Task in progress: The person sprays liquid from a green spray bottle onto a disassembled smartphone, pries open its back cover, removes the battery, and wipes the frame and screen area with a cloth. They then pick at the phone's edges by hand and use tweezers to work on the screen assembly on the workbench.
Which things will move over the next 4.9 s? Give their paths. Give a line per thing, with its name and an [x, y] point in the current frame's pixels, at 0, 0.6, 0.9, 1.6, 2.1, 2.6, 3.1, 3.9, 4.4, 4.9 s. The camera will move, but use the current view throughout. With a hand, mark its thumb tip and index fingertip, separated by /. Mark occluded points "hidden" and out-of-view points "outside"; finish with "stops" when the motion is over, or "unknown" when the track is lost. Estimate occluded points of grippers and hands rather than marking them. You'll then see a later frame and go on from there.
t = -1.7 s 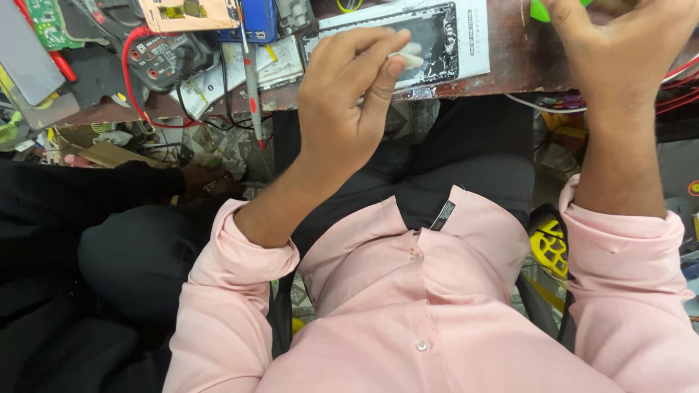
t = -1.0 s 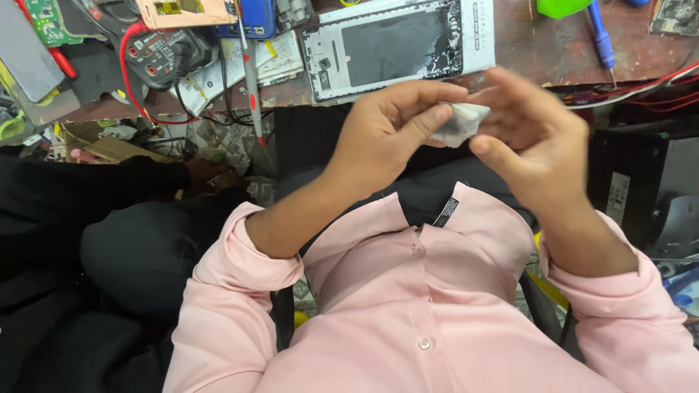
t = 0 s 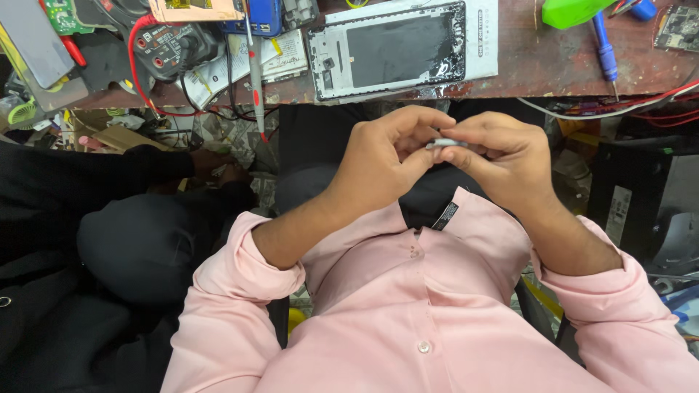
small white cloth: [446, 144] [451, 148] [476, 95] [450, 76] [420, 80] [450, 77] [461, 64] [493, 61] [453, 73] [442, 56]
left hand: [436, 150]/[444, 123] [437, 141]/[430, 133] [406, 98]/[393, 82] [408, 98]/[395, 78] [413, 97]/[396, 77] [411, 97]/[395, 78] [410, 98]/[395, 78] [413, 98]/[395, 79] [415, 98]/[395, 78] [425, 89]/[413, 61]
right hand: [445, 152]/[448, 132] [451, 144]/[454, 135] [473, 98]/[482, 87] [451, 90]/[436, 73] [444, 91]/[428, 74] [460, 91]/[446, 79] [466, 77]/[464, 65] [503, 66]/[506, 55] [465, 71]/[467, 64] [462, 73]/[448, 66]

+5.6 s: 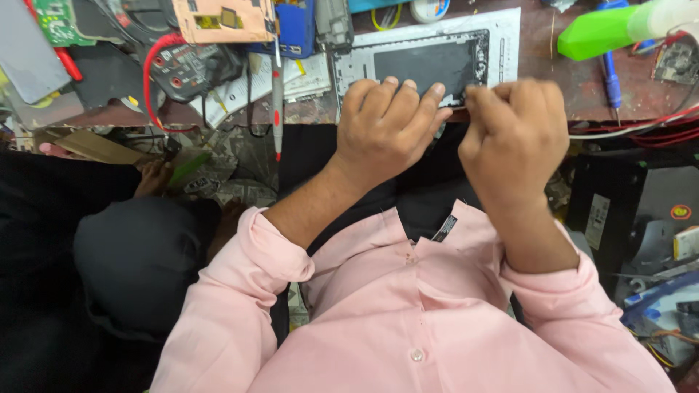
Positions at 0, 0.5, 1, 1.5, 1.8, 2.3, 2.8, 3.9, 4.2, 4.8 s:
small white cloth: [467, 94] [501, 85] [495, 87] [491, 85] [491, 84] [493, 83] [494, 85] [500, 83] stops
left hand: [444, 111]/[438, 86] [463, 113]/[463, 87] [470, 107]/[456, 99] [478, 92]/[467, 85] [482, 91]/[471, 83] [479, 76]/[452, 74] [466, 95]/[460, 94] [432, 141]/[432, 93] [420, 127]/[422, 124] [439, 160]/[431, 146]
right hand: [483, 98]/[475, 93] [500, 88]/[507, 79] [496, 87]/[501, 78] [494, 86]/[502, 77] [495, 87]/[502, 78] [495, 85]/[502, 76] [494, 85]/[501, 76] [501, 87]/[505, 77] stops

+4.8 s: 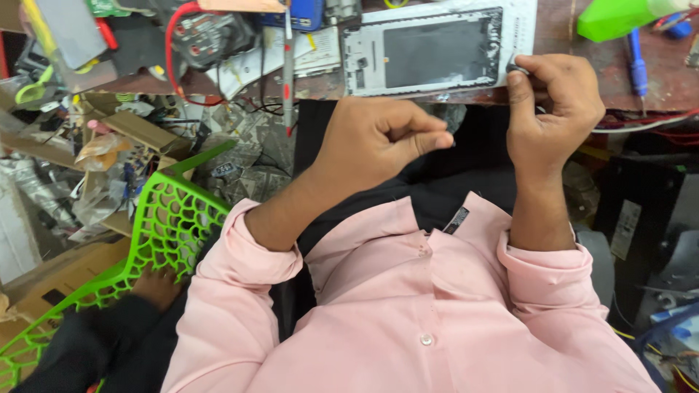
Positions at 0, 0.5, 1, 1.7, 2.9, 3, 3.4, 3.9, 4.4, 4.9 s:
small white cloth: [516, 69] [497, 85] [491, 59] [491, 38] [483, 66] [487, 35] [485, 83] [485, 48] [490, 8] [504, 52]
left hand: [443, 140]/[436, 127] [451, 118]/[460, 86] [460, 118]/[454, 81] [458, 114]/[454, 80] [469, 101]/[455, 77] [471, 103]/[455, 78] [478, 114]/[455, 79] stops
right hand: [516, 69]/[524, 59] [511, 94]/[512, 84] [497, 61]/[495, 54] [494, 67]/[496, 63] [489, 72]/[489, 61] [493, 52]/[492, 42] [496, 88]/[502, 75] [491, 39]/[494, 38] [492, 27]/[495, 28] [507, 56]/[513, 47]

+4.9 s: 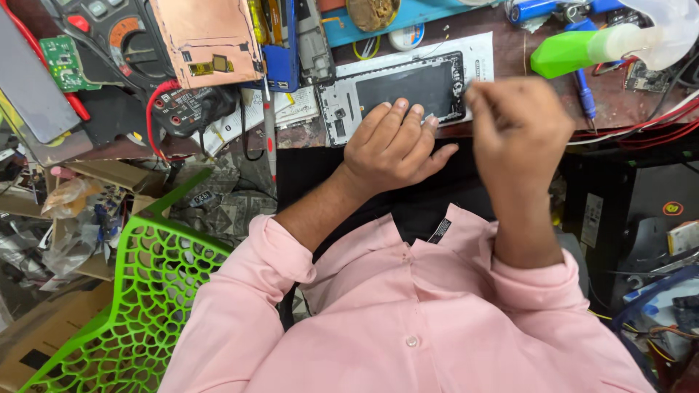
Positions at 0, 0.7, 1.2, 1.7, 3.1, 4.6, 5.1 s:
small white cloth: [469, 90] [451, 69] [453, 83] [452, 79] [445, 58] [454, 88] [459, 111]
right hand: [471, 92]/[476, 85] [456, 84]/[458, 79] [459, 91]/[461, 87] [456, 88]/[459, 83] [453, 71]/[460, 76] [465, 86]/[458, 83] [474, 119]/[465, 116]

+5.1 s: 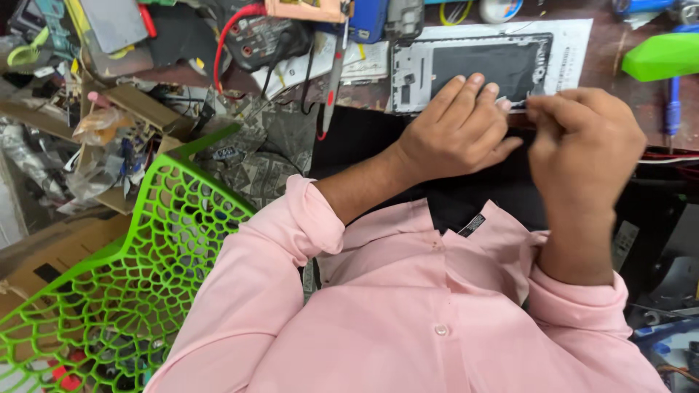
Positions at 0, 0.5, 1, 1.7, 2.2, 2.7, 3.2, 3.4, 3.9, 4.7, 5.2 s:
small white cloth: [530, 102] [541, 119] [485, 111] [482, 111] [568, 133] [534, 114] [533, 105] [455, 87] [422, 97] [422, 68] [503, 89]
left hand: [515, 136]/[501, 99] [453, 107]/[479, 84] [435, 97]/[475, 58] [429, 93]/[469, 59] [461, 110]/[475, 77] [466, 124]/[478, 92] [487, 178]/[497, 147] [476, 160]/[501, 129] [472, 156]/[486, 123] [472, 157]/[495, 128] [474, 149]/[495, 119]
right hand: [543, 113]/[536, 108] [539, 135]/[550, 121] [502, 119]/[492, 114] [494, 125]/[483, 114] [569, 136]/[576, 126] [540, 127]/[552, 116] [538, 120]/[543, 109] [476, 105]/[470, 91] [432, 97]/[432, 95] [438, 82]/[428, 78] [438, 93]/[429, 92]

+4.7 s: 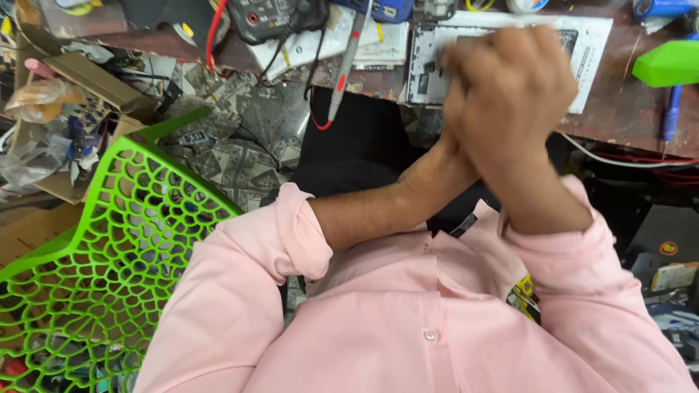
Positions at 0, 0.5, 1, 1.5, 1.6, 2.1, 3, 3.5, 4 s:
small white cloth: [442, 57] [522, 85] [596, 112] [606, 68] stops
green spray bottle: [668, 63] [668, 63] [668, 63] [668, 63] [668, 63] [668, 63] [668, 63] [668, 63] [689, 88]
left hand: [469, 154]/[495, 125] [473, 146]/[498, 116] [508, 154]/[528, 119] [506, 155]/[480, 158] [508, 173]/[472, 170] [481, 161]/[512, 156] [483, 172]/[478, 161] [497, 176]/[477, 159] [488, 172]/[527, 160]
right hand: [458, 74]/[448, 68] [456, 85]/[447, 83] [590, 128]/[596, 120] [618, 125]/[631, 114] [615, 124]/[630, 113] [586, 128]/[604, 140] [533, 85]/[547, 80] [610, 85]/[622, 90] [685, 68]/outside

